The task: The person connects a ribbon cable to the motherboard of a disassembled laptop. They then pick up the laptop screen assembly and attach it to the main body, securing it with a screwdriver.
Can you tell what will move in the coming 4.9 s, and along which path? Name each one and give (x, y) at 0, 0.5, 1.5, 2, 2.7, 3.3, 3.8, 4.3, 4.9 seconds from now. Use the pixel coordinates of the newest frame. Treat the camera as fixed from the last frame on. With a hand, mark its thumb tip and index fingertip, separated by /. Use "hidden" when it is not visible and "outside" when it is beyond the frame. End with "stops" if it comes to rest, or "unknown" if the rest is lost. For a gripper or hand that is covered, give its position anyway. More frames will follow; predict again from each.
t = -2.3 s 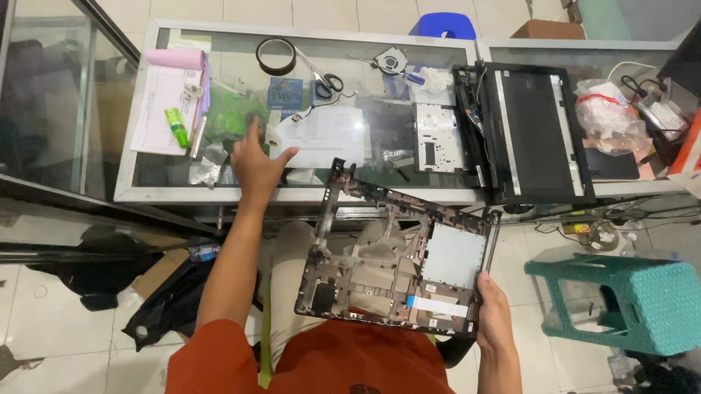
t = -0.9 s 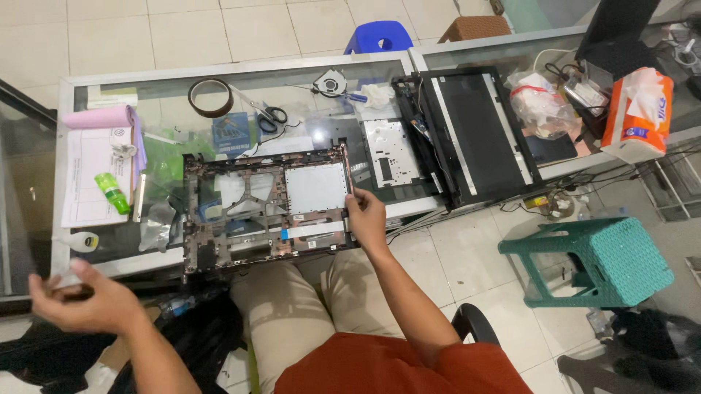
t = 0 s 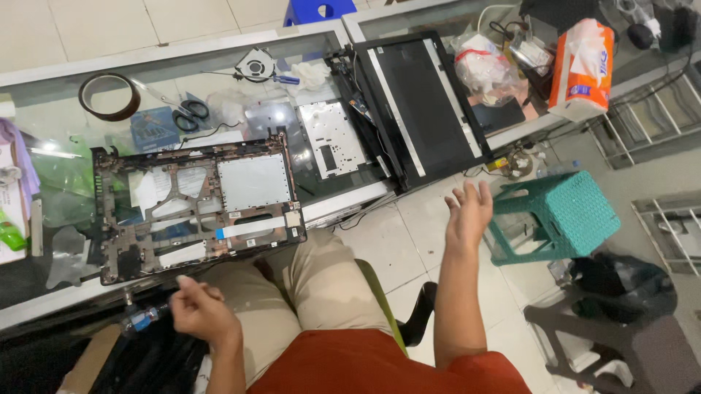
laptop bottom chassis: (197, 206) (197, 206) (197, 206) (197, 206) (197, 206) (197, 206) (197, 206) (197, 212) (204, 227)
black laptop screen assembly: (422, 107) (425, 109) (438, 97) (436, 98) (443, 83) (429, 101) (422, 106) (426, 92) (395, 30)
left hand: (182, 281)/(203, 289) (379, 166)/(360, 156) (381, 139)/(377, 124) (352, 137)/(339, 126) (337, 142)/(328, 127) (354, 142)/(341, 124) (240, 238)/(228, 239) (183, 263)/(202, 278) (202, 279)/(221, 279)
right hand: (469, 184)/(483, 183) (473, 150)/(463, 153) (488, 135)/(477, 134) (484, 142)/(474, 140) (495, 143)/(488, 139) (474, 148)/(465, 144) (466, 151)/(462, 152) (470, 143)/(471, 139) (489, 111)/(497, 82)

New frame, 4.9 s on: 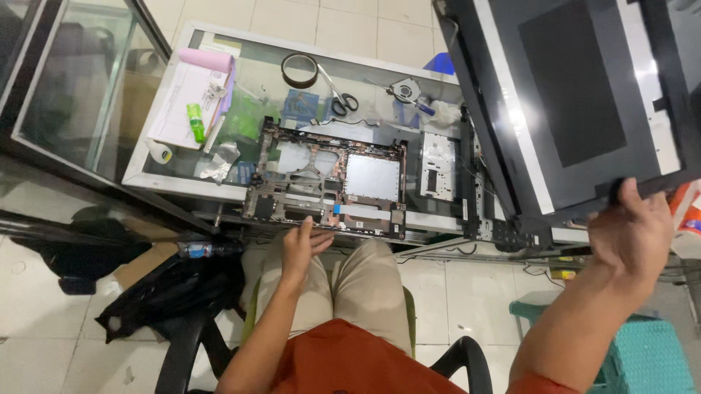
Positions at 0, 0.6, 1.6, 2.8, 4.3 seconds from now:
laptop bottom chassis: (329, 183) (317, 169) (331, 205) (332, 196) (332, 196)
black laptop screen assembly: (572, 88) (578, 93) (408, 64) (376, 79) (361, 94)
left hand: (311, 219)/(320, 228) (314, 210)/(305, 199) (322, 245)/(314, 233) (289, 169)/(299, 159) (269, 146)/(278, 133)
right hand: (625, 178)/(641, 159) (639, 189)/(655, 222) (490, 101)/(496, 73) (454, 109)/(462, 85) (428, 115)/(430, 92)

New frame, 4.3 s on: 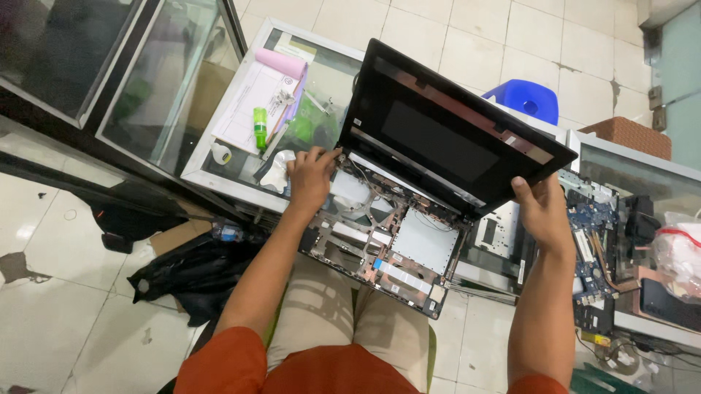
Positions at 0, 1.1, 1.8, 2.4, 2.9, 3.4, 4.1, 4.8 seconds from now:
black laptop screen assembly: (444, 137) (447, 134) (446, 130) (440, 135) (445, 139) (448, 135) (442, 133) (475, 140)
left hand: (328, 165)/(341, 153) (328, 169)/(341, 157) (450, 229)/(454, 227) (448, 228)/(457, 225) (448, 227)/(466, 224) (444, 227)/(464, 222) (448, 221)/(467, 216) (542, 124)/(544, 109)
right hand: (518, 178)/(524, 151) (516, 171)/(522, 161) (522, 158)/(533, 140) (520, 175)/(526, 161) (525, 177)/(532, 161) (517, 176)/(533, 152) (510, 167)/(525, 144) (522, 163)/(524, 155)

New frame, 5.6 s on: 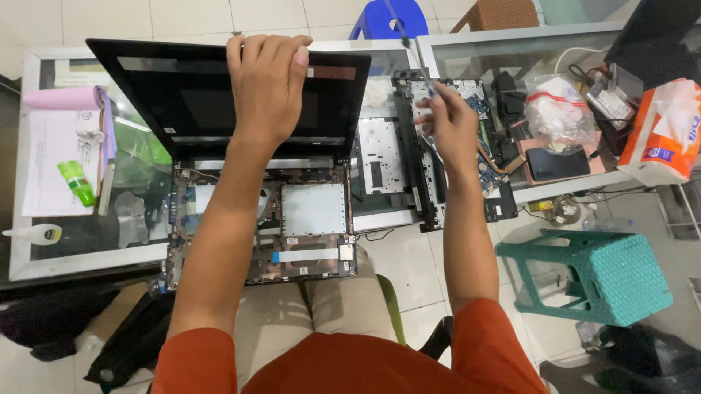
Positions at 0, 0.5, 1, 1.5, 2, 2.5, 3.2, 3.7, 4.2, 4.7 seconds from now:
black laptop screen assembly: (243, 103) (223, 98) (212, 96) (221, 93) (228, 96) (230, 99) (232, 103) stops
blue-handled screwdriver: (422, 74) (467, 200) (429, 187) (432, 185) (433, 173) (417, 161) (410, 162) (414, 155) stops
left hand: (299, 52)/(311, 43) (283, 51)/(297, 54) (284, 55)/(289, 63) (320, 83)/(305, 81) (333, 133)/(324, 106) (335, 142)/(322, 115) (330, 137)/(317, 122) (329, 138)/(314, 125) stops
right hand: (436, 98)/(430, 83) (504, 218)/(494, 210) (457, 196)/(450, 189) (463, 195)/(455, 190) (481, 192)/(465, 179) (468, 184)/(450, 167) (462, 179)/(442, 164) (461, 171)/(442, 155) stops

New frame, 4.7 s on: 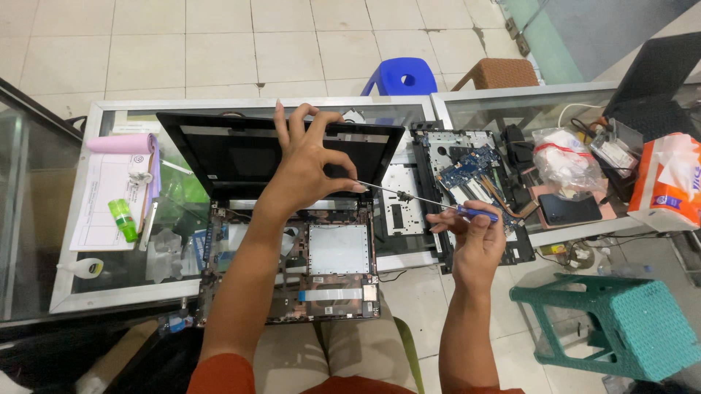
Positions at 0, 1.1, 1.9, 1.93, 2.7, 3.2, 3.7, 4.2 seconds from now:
blue-handled screwdriver: (438, 204) (421, 197) hidden hidden hidden (380, 192) hidden hidden
left hand: (364, 188)/(351, 179) (360, 151)/(350, 141) (350, 139)/(350, 125) (348, 138)/(349, 122) (323, 128)/(336, 111) (322, 130)/(336, 113) (321, 133)/(337, 118) (324, 129)/(336, 109)
right hand: (490, 219)/(470, 204) (433, 192)/(425, 190) (372, 182)/(386, 179) (372, 186)/(383, 179) (374, 190)/(395, 179) (386, 192)/(386, 183) (371, 194)/(404, 187) (372, 191)/(399, 184)

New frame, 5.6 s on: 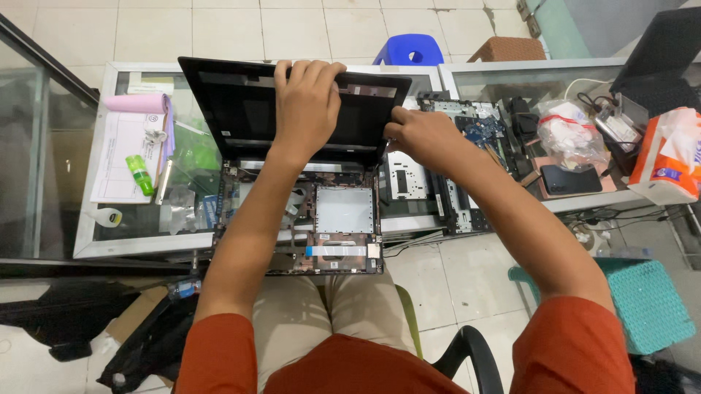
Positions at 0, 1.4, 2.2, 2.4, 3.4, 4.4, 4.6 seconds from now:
blue-handled screwdriver: (388, 149) (441, 150) (431, 190) (399, 185) (358, 179) stops
left hand: (333, 84)/(343, 70) (336, 74)/(343, 53) (343, 53)/(341, 61) (339, 51)/(336, 63) (336, 63)/(336, 61) (339, 54)/(336, 49) (337, 55)/(338, 49)
right hand: (387, 148)/(393, 138) (449, 150)/(457, 143) (426, 188)/(425, 187) (388, 185)/(391, 183) (374, 178)/(370, 170) (379, 179)/(373, 173) (381, 176)/(376, 171)

